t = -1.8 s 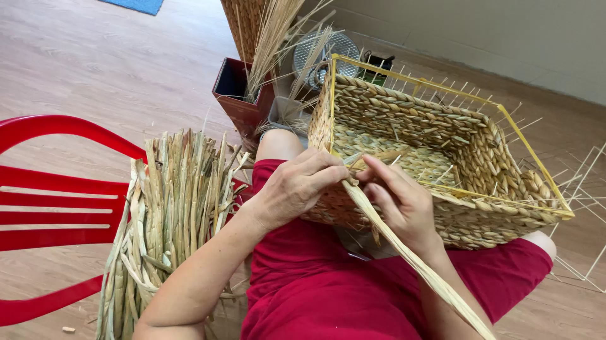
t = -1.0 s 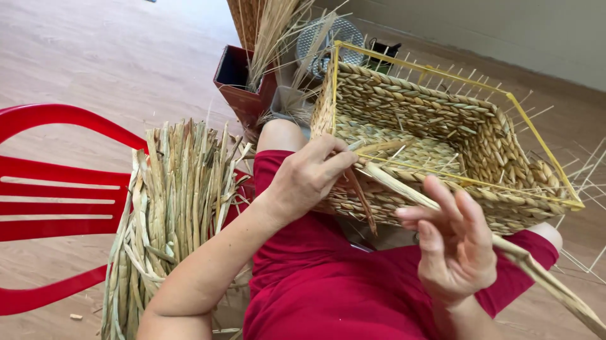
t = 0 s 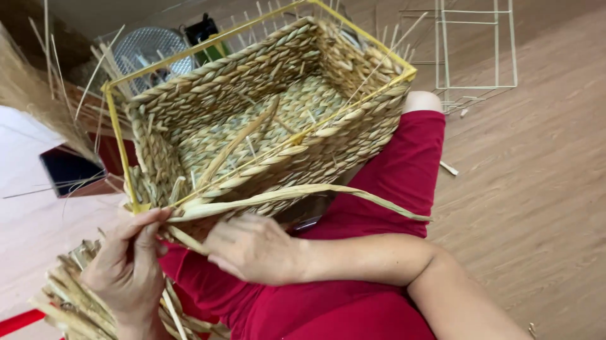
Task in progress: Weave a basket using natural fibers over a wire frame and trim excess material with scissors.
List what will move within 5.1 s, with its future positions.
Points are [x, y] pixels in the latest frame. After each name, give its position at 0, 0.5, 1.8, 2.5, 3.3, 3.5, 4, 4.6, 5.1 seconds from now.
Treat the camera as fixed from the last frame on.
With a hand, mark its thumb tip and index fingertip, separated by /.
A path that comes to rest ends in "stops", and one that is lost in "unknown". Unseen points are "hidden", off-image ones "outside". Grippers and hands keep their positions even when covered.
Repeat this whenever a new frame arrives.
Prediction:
woven basket with yellow wire frame: [260, 123] [240, 145] [213, 165] [175, 200] [216, 155] [222, 151] [242, 145] [237, 143] [264, 130]
long dried fiber strand: [303, 191] [144, 289] outside outside [45, 338] [44, 271] [144, 290] [130, 284] [128, 244]
short dried fiber strand: [194, 245] hidden [234, 206] [221, 216] [238, 206] [242, 203] [231, 206] [241, 220] [228, 234]
left hand: [150, 220]/[151, 210] [184, 227]/[177, 222] [185, 226]/[183, 218] [193, 232]/[156, 228] [200, 234]/[175, 215] [196, 211]/[181, 210] [188, 210]/[178, 202] [192, 204]/[188, 199] [168, 231]/[133, 206]
right hand: [214, 261]/[215, 250] [254, 235]/[227, 228] [246, 219]/[234, 199] [282, 212]/[280, 201] [258, 195]/[242, 186] [248, 245]/[232, 244] [234, 214]/[220, 210] [267, 193]/[273, 180] [414, 113]/[419, 94]

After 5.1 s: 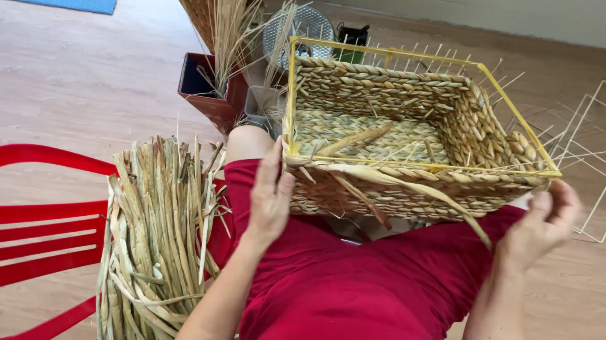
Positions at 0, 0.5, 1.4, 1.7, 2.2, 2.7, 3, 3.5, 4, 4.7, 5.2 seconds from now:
woven basket with yellow wire frame: [409, 137] [396, 154] [399, 177] [398, 170] [398, 170] [404, 170] [401, 172] [405, 167] stops
long dried fiber strand: [417, 189] [417, 189] [417, 189] [417, 189] [422, 178] [457, 102] [466, 133] [406, 217] [399, 206] [395, 220] [392, 230]
short dried fiber strand: [362, 198] [362, 198] [362, 198] [362, 198] [325, 191] [353, 155] [340, 151] [370, 152] [369, 151] [369, 143] [361, 145]
left hand: [292, 173]/[278, 139] [247, 127]/[238, 93] [268, 174]/[258, 149] [256, 164]/[254, 145] [314, 138]/[311, 128] [324, 144]/[320, 136] [320, 142]/[322, 137] [347, 147]/[354, 139] [323, 140]/[321, 121] [356, 150]/[354, 142] [354, 156]/[350, 152]
right hand: [543, 196]/[558, 182] [553, 187]/[566, 167] [524, 211]/[544, 195] [469, 244]/[466, 224] [336, 221]/[334, 202] [371, 168]/[365, 151] [351, 152]/[346, 139] [371, 173]/[380, 151] [396, 157]/[414, 153] [377, 144]/[380, 142] [366, 138]/[367, 136]

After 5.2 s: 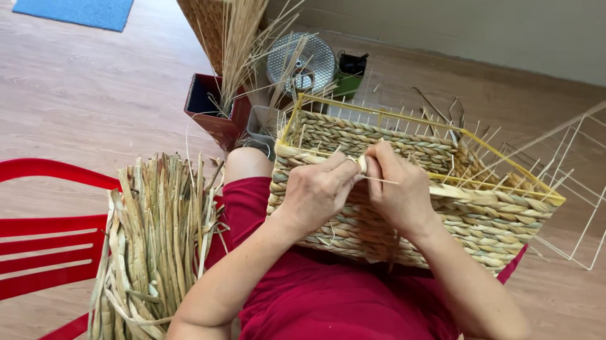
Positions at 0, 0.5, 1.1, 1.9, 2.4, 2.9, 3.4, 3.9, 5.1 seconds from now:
long dried fiber strand: [393, 250] [382, 245] [438, 153] [397, 174] [468, 216] [510, 232] [467, 181] [434, 227] [530, 101]
short dried fiber strand: [363, 164] [357, 159] [367, 171] [384, 215] [372, 199] [439, 140] [381, 179] [400, 168] [395, 171]
left hand: [357, 176]/[354, 172] [352, 169]/[352, 168] [345, 160]/[344, 153] [368, 175]/[377, 162] [345, 168]/[344, 150] [377, 165]/[372, 159] [376, 160]/[375, 155] [373, 162]/[383, 153] [387, 158]/[386, 151]
right hand: [369, 159]/[370, 156] [362, 154]/[364, 153] [374, 186]/[371, 162] [400, 184]/[415, 174] [382, 212]/[398, 203] [414, 183]/[419, 179] [385, 184]/[384, 176] [422, 178]/[444, 179] [405, 177]/[401, 167]

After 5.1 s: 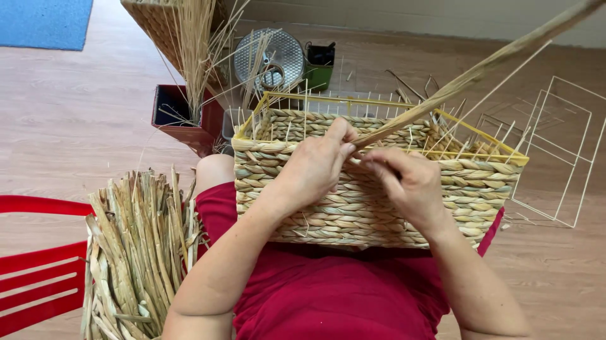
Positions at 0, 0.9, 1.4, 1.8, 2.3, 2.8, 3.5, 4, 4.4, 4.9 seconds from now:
long dried fiber strand: [473, 74] [462, 172] [425, 205] [409, 215] [399, 221] [399, 221] [399, 221] [413, 223] [451, 228] [451, 228]
short dried fiber strand: [362, 161] [383, 176] [377, 178] [370, 171] [376, 159] [376, 160] [374, 159] [389, 157] [401, 154] [414, 152]
left hand: [351, 148]/[350, 142] [355, 158]/[353, 137] [369, 192]/[363, 180] [365, 186]/[362, 171] [369, 174]/[375, 156] [372, 170]/[374, 155] [366, 165]/[367, 154] [358, 159]/[364, 139] [340, 161]/[345, 146] [395, 149]/[395, 142]
right hand: [372, 165]/[367, 156] [401, 195]/[410, 181] [390, 174]/[387, 161] [378, 166]/[372, 155] [379, 135]/[365, 132] [377, 156]/[356, 150] [376, 153]/[369, 154] [389, 151]/[373, 145] [414, 152]/[404, 157] [414, 145]/[408, 155]

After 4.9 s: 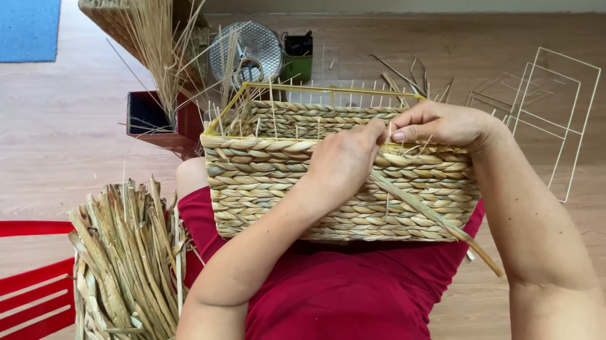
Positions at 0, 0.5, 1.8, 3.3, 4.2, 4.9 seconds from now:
woven basket with yellow wire frame: [346, 162] [346, 163] [351, 162] [355, 164] [358, 165] [360, 164]
short dried fiber strand: [396, 144] [407, 149] [373, 170] [394, 158] stops
left hand: [374, 142]/[374, 136] [381, 152]/[398, 138] [321, 154]/[322, 136] [285, 158]/[287, 144] [215, 152]/[195, 134] [211, 162]/[200, 151]
right hand: [394, 137]/[390, 147] [391, 134]/[378, 131] [375, 177]/[378, 162] [415, 166]/[421, 165] [422, 161]/[424, 162] [422, 164]/[428, 165]

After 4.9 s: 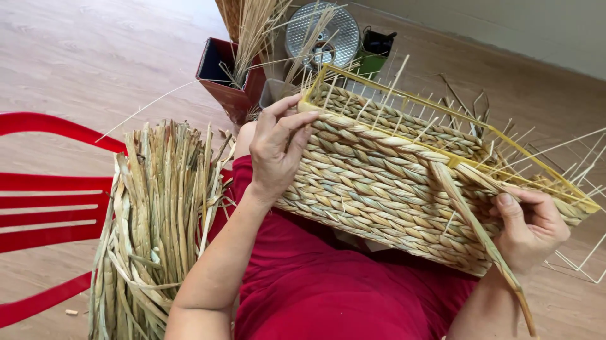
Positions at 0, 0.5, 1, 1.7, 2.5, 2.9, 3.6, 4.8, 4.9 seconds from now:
woven basket with yellow wire frame: [431, 178] [416, 172] [416, 172] [416, 172] [417, 171] [414, 173] [411, 170] [405, 170] [407, 170]
long dried fiber strand: [485, 240] [475, 228] [438, 215] [445, 184] [472, 251] [464, 254] [457, 255] [443, 270] [451, 264]
short dried fiber strand: [483, 180] [483, 176] [483, 176] [483, 176] [483, 176] [466, 168] hidden hidden hidden
dried fiber strand with greenish tip: hidden hidden [166, 205] [330, 215] [507, 231] [604, 239] [576, 233] [530, 243] [533, 244]
left hand: [311, 127]/[310, 113] [173, 165]/[167, 165] [184, 176]/[176, 178] [350, 221]/[359, 208] [463, 189]/[471, 172] [457, 172]/[465, 153] [449, 170]/[453, 154] [440, 167]/[443, 152] [440, 166]/[443, 151]
right hand: [503, 196]/[509, 200] [525, 251]/[510, 245] [440, 231]/[431, 221] [447, 250]/[454, 208] unknown

